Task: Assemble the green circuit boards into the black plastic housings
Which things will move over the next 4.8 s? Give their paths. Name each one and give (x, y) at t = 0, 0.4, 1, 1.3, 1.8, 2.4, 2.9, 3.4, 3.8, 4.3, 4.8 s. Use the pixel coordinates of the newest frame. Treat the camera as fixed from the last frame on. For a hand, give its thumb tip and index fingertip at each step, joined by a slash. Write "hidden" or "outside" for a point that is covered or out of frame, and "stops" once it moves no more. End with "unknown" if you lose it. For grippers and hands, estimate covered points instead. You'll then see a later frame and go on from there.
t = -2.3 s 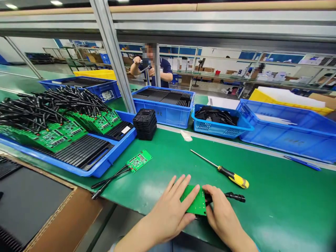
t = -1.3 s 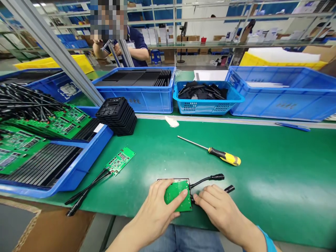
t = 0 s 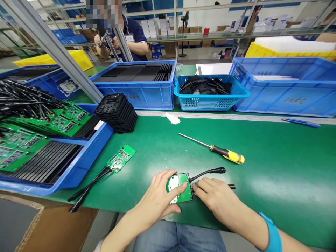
green circuit board with black cables: (177, 189) (176, 190) (176, 189) (177, 189) (177, 188) (176, 185) (176, 188) (178, 189) (173, 187) (172, 182) (171, 188)
black plastic housing base: (177, 190) (177, 190) (177, 190) (177, 190) (176, 189) (176, 187) (177, 190) (178, 191) (174, 188) (172, 183) (171, 189)
left hand: (177, 208)/(186, 185) (178, 205)/(186, 186) (178, 204)/(185, 187) (179, 205)/(186, 186) (179, 205)/(186, 188) (177, 214)/(185, 189) (182, 214)/(187, 189) (186, 208)/(187, 190) (185, 205)/(186, 188) (185, 206)/(186, 190) (172, 201)/(171, 169)
right hand: (199, 191)/(194, 192) (195, 180)/(194, 182) (198, 185)/(198, 191) (196, 182)/(194, 184) (198, 195)/(190, 193) (197, 194)/(189, 192) (199, 191)/(191, 193) (188, 203)/(183, 184) (183, 199)/(182, 184) (186, 195)/(181, 185) (183, 200)/(181, 184)

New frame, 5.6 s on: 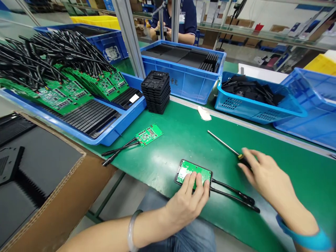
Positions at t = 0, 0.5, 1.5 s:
green circuit board with black cables: (194, 175) (193, 176) (188, 167)
black plastic housing base: (194, 176) (192, 177) (186, 166)
yellow and black screwdriver: (244, 160) (237, 174) (197, 175)
right hand: (238, 166)/(237, 160) (227, 164)/(233, 170) (182, 175)/(184, 179)

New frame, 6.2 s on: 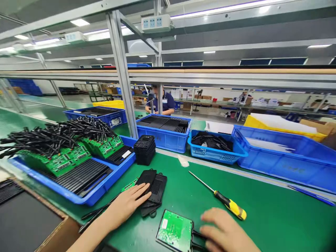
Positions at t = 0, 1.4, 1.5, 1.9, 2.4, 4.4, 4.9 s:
black plastic housing base: (175, 232) (175, 232) (175, 232) (175, 232) hidden outside outside
black vented housing cover: (156, 188) (154, 215) (153, 220) (153, 220) outside outside outside
black mesh sheet: hidden hidden hidden (222, 140) (160, 250) hidden hidden
left hand: (134, 202)/(152, 195) (151, 206)/(155, 202) (151, 210)/(155, 205) (150, 211)/(156, 206) (155, 237)/(163, 222) outside/(162, 245) outside
right hand: (204, 238)/(198, 233) (224, 147)/(223, 148) (222, 148)/(222, 147) (223, 137)/(223, 136) (167, 231)/(164, 236) unknown

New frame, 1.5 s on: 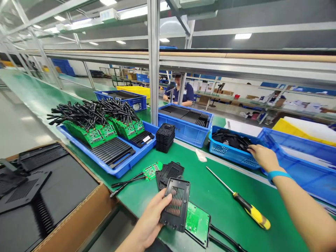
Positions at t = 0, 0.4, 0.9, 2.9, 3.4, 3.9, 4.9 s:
black plastic housing base: (195, 225) (195, 225) hidden outside outside outside outside
black vented housing cover: (176, 204) (177, 204) (182, 236) outside outside (191, 240) outside
black mesh sheet: hidden (252, 141) (182, 232) hidden hidden hidden hidden
left hand: (175, 195)/(176, 191) (175, 196)/(177, 192) (180, 220)/(184, 208) outside/(185, 228) outside outside/(182, 248) outside
right hand: (249, 149)/(249, 149) (256, 138)/(254, 137) (189, 217)/(185, 220) unknown

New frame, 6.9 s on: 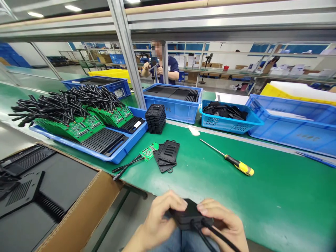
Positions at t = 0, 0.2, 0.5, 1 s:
black plastic housing base: (189, 219) (182, 209) (200, 203) (207, 214)
black vented housing cover: (189, 211) (183, 202) (200, 198) (207, 210)
left hand: (185, 216)/(186, 212) (189, 215)/(195, 221) (201, 228)/(208, 209) (203, 207)/(205, 192)
right hand: (204, 226)/(200, 214) (208, 223)/(200, 199) (204, 218)/(207, 189) (207, 228)/(206, 202)

